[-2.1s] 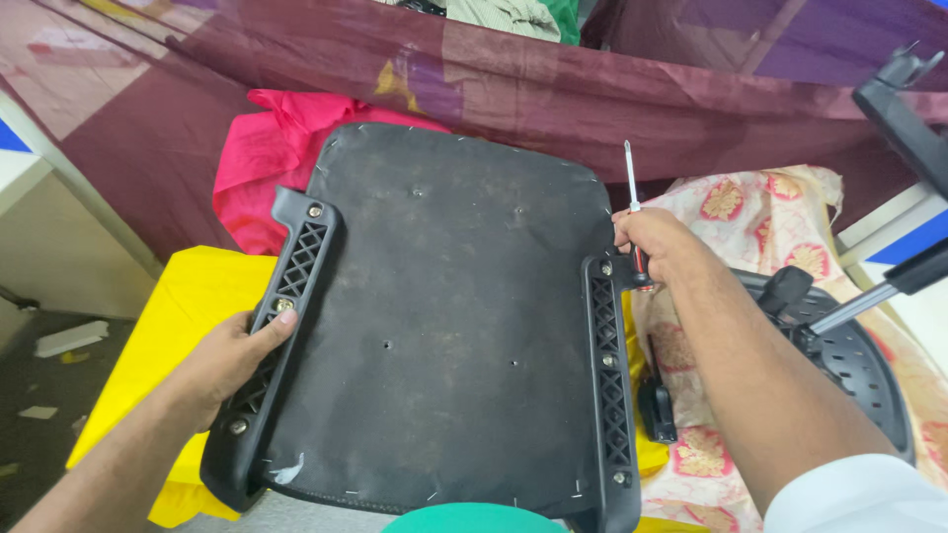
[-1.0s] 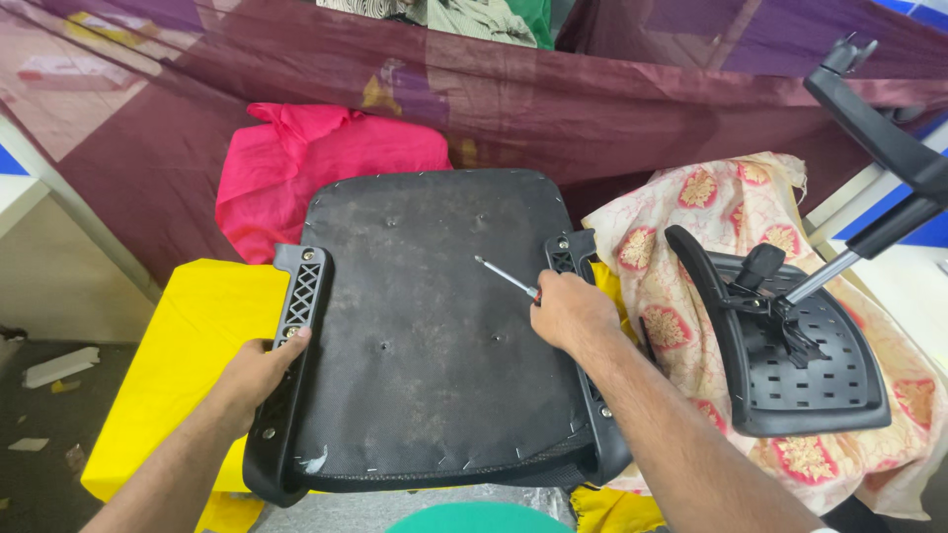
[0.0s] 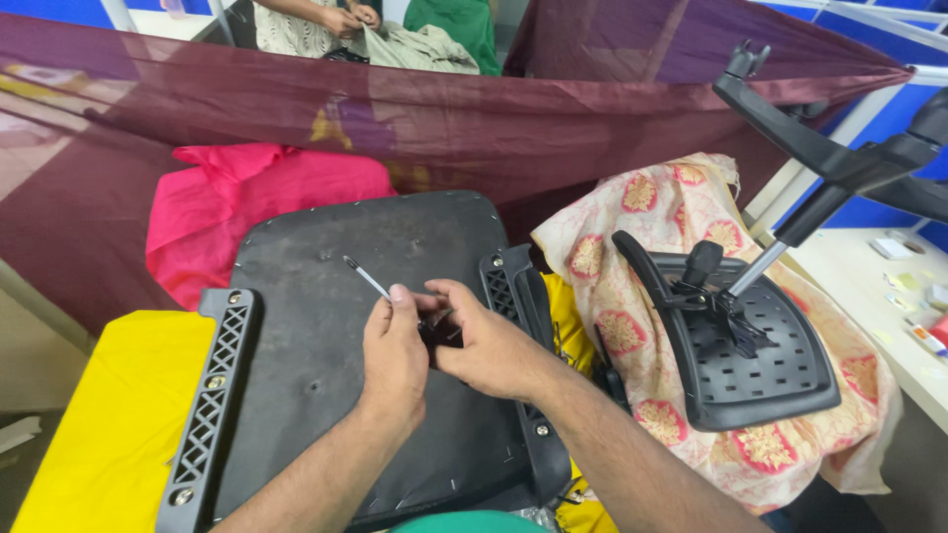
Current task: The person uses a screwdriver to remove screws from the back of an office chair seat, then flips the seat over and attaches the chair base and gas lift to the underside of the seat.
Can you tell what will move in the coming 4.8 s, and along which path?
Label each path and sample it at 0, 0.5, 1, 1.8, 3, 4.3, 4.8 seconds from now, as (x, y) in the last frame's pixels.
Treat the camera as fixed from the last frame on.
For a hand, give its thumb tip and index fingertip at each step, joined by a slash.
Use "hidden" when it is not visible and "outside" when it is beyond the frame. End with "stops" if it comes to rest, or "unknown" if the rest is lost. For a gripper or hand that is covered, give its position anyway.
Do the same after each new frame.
red and black screwdriver: (403, 306) (490, 312) (547, 309) (679, 304) (666, 313) (481, 294) (290, 332)
black wheeled chair base with gas lift and mounting plate: (815, 212) (815, 212) (815, 212) (815, 212) (813, 207) (815, 17) (594, 4)
left hand: (396, 288)/(430, 302) (486, 270)/(502, 297) (575, 298)/(576, 285) (711, 273)/(702, 274) (688, 293)/(681, 309) (497, 243)/(496, 257) (285, 271)/(291, 285)
right hand: (434, 353)/(433, 287) (566, 322)/(560, 302) (617, 329)/(611, 312) (807, 258)/(818, 253) (760, 230)/(766, 234) (729, 106)/(751, 120) (509, 102)/(540, 115)

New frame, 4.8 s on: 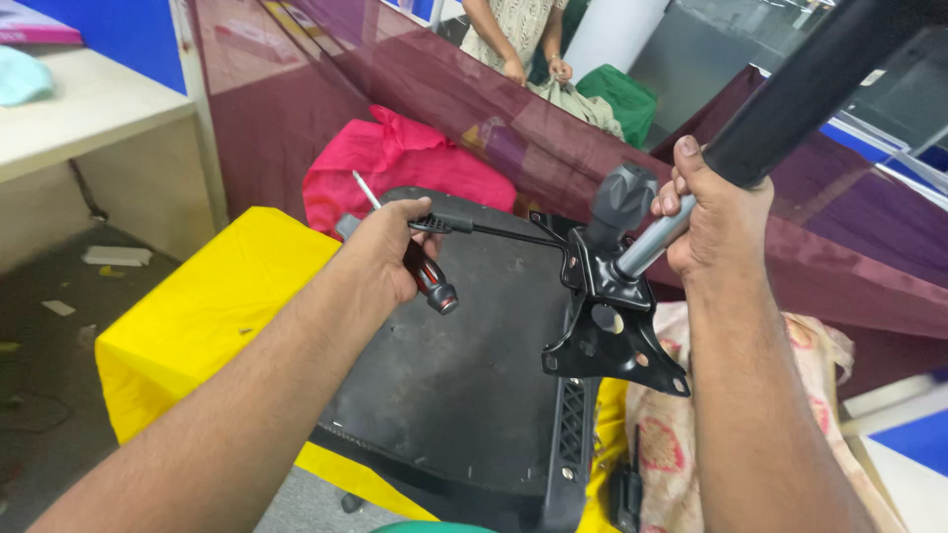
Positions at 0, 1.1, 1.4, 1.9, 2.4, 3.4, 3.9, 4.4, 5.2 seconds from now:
red and black screwdriver: (407, 249) (335, 231) (328, 225) (325, 224) (319, 225) (324, 230) (305, 225) (317, 229) (320, 230)
black wheeled chair base with gas lift and mounting plate: (792, 96) (548, 135) (541, 143) (538, 156) (535, 154) (543, 158) (535, 152) (534, 159) (533, 160)
left hand: (430, 202)/(429, 215) (356, 206)/(353, 211) (354, 205)/(349, 209) (353, 206)/(348, 208) (351, 199)/(344, 210) (348, 212)/(351, 208) (343, 205)/(340, 216) (350, 214)/(356, 214) (353, 217)/(350, 213)
right hand: (680, 142)/(701, 164) (486, 157)/(507, 171) (486, 163)/(506, 176) (483, 173)/(501, 182) (483, 170)/(501, 178) (489, 180)/(507, 181) (485, 180)/(505, 179) (478, 181)/(501, 179) (476, 183)/(497, 181)

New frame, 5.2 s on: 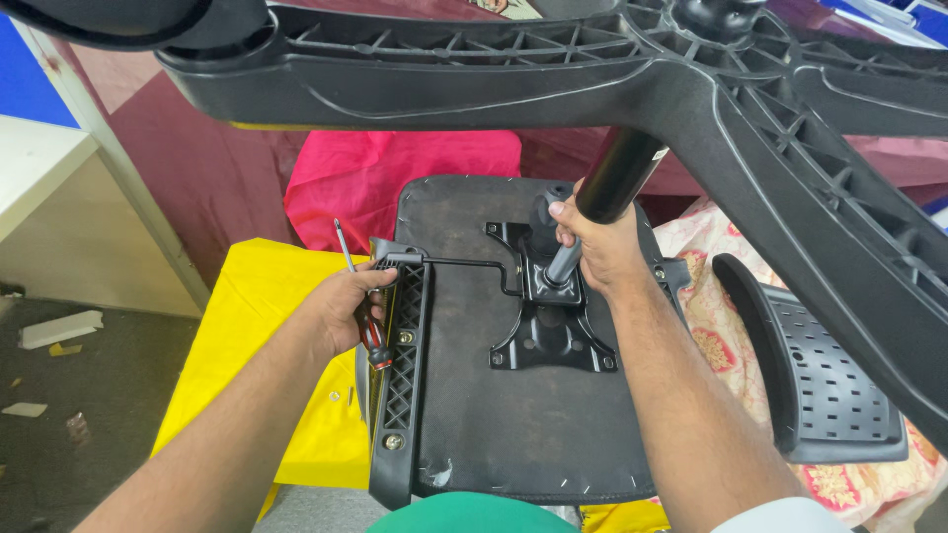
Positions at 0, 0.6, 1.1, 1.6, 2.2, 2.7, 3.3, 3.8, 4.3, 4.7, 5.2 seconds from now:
red and black screwdriver: (361, 299) (359, 298) (358, 299) (356, 296) (354, 300) (351, 300) (353, 301) (357, 312) (368, 326) stops
black wheeled chair base with gas lift and mounting plate: (619, 173) (617, 173) (614, 166) (607, 168) (611, 166) (607, 162) stops
left hand: (393, 272)/(385, 267) (391, 261)/(388, 272) (391, 263)/(386, 274) (389, 263)/(386, 271) (390, 263)/(389, 264) (391, 268)/(388, 263) (381, 264)/(374, 252) (384, 270)/(387, 278) (399, 279)/(402, 291) (392, 273)/(398, 286) (390, 272)/(396, 278)
right hand: (552, 211)/(575, 202) (552, 216)/(569, 214) (537, 237)/(547, 243) (535, 240)/(546, 242) (545, 262)/(566, 234) (570, 318)/(587, 287) (568, 317)/(577, 285) (574, 304)/(579, 286) stops

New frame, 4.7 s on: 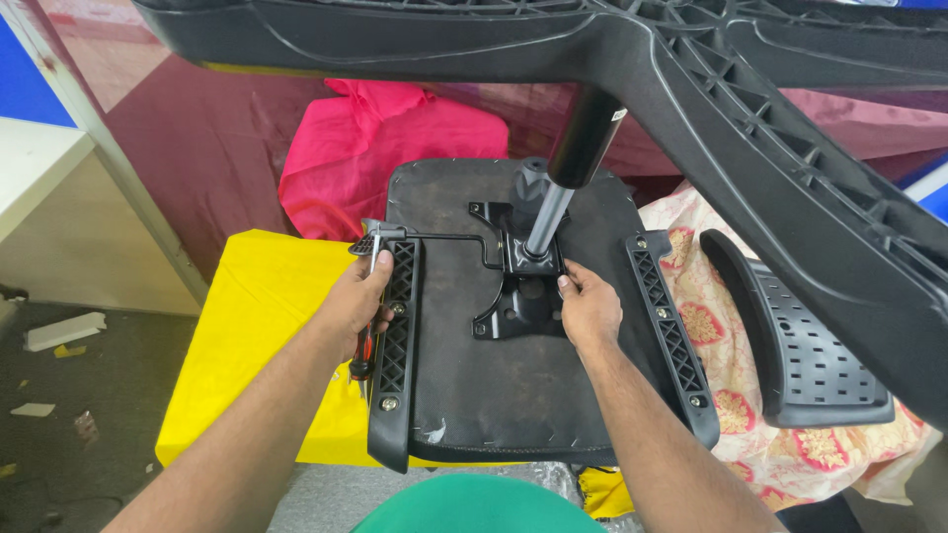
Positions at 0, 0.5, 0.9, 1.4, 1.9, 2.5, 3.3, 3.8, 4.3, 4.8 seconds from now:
red and black screwdriver: (367, 308) (368, 308) (369, 308) (367, 309) (366, 311) (366, 310) (364, 314) (346, 306) (355, 300) (434, 372)
black wheeled chair base with gas lift and mounting plate: (587, 136) (586, 134) (583, 133) (583, 138) (591, 140) (585, 136) (582, 141) (592, 143) (522, 254) (522, 254)
left hand: (387, 254)/(394, 268) (385, 253)/(392, 260) (387, 255)/(389, 256) (375, 247)/(384, 253) (379, 249)/(383, 247) (375, 247)/(384, 251) (376, 255)/(384, 260) (373, 273)/(356, 267) (383, 266)/(375, 252) (444, 341)/(449, 318)
right hand: (562, 279)/(564, 262) (562, 278)/(564, 261) (561, 277)/(565, 261) (563, 278)/(565, 264) (567, 278)/(570, 265) (561, 278)/(566, 262) (561, 282)/(566, 268) (560, 332)/(584, 295) (555, 363)/(561, 334) (469, 417)/(465, 403)

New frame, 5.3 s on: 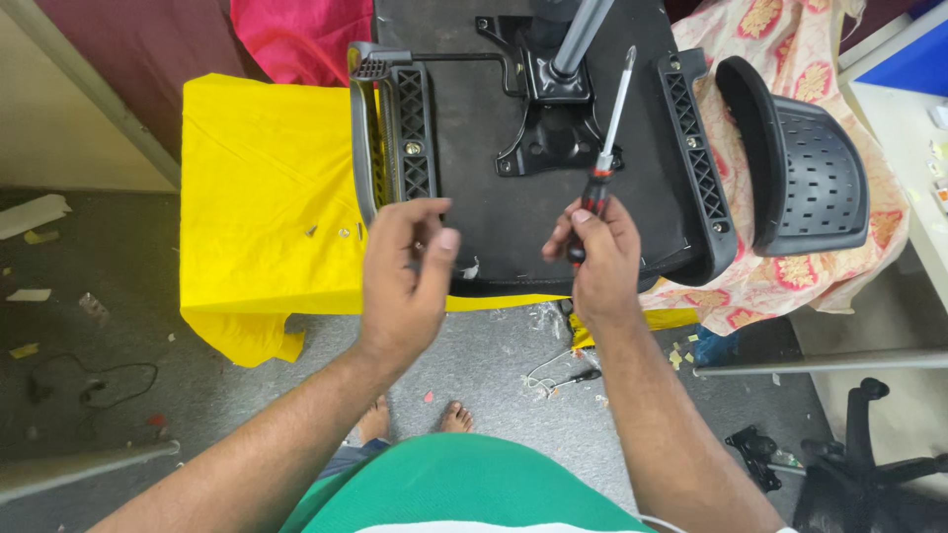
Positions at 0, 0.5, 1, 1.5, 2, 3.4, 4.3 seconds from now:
red and black screwdriver: (603, 163) (593, 168) (582, 163) (576, 166) (574, 163) (584, 164) (570, 161)
bunch of small metal screws: (335, 231) (335, 231) (335, 231) (335, 231) hidden (332, 212) (524, 144)
left hand: (444, 244)/(435, 216) (389, 276)/(384, 259) (398, 275)/(388, 263) (373, 272)/(366, 265) (373, 257)/(369, 254) (327, 229)/(321, 241) (521, 168)/(521, 185)
right hand: (579, 213)/(572, 213) (572, 203)/(580, 206) (565, 201)/(575, 205) (561, 203)/(571, 208) (560, 200)/(570, 205) (569, 201)/(577, 207) (527, 184)/(535, 180)

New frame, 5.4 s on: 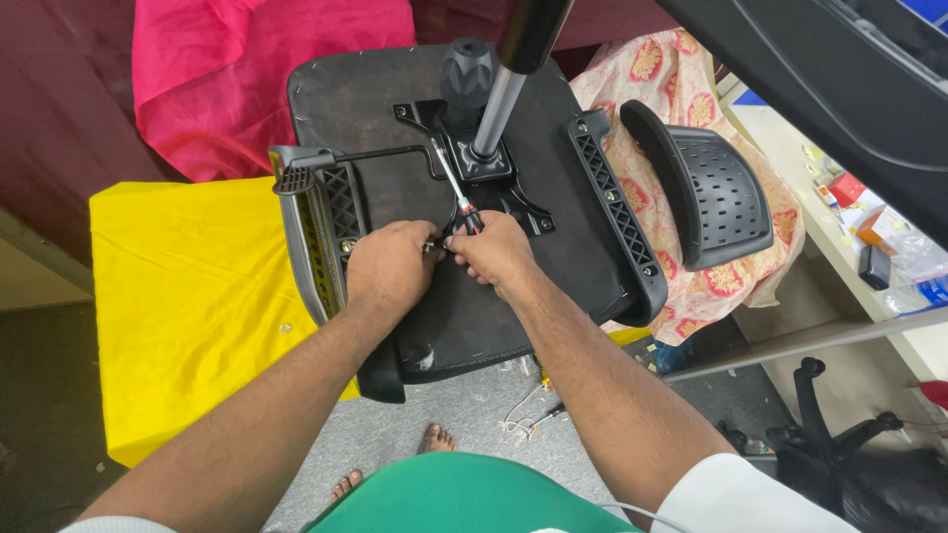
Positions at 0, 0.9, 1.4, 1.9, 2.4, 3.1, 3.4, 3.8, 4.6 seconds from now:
red and black screwdriver: (464, 204) (519, 226) (486, 206) (482, 202) (471, 200) (461, 199) (467, 198) stops
right hand: (448, 241)/(458, 245) (528, 217)/(545, 179) (493, 194)/(506, 141) (480, 191)/(496, 138) (470, 182)/(472, 142) (468, 169)/(442, 157) (437, 172)/(460, 154) (483, 149)/(454, 143) (493, 159)/(460, 130)

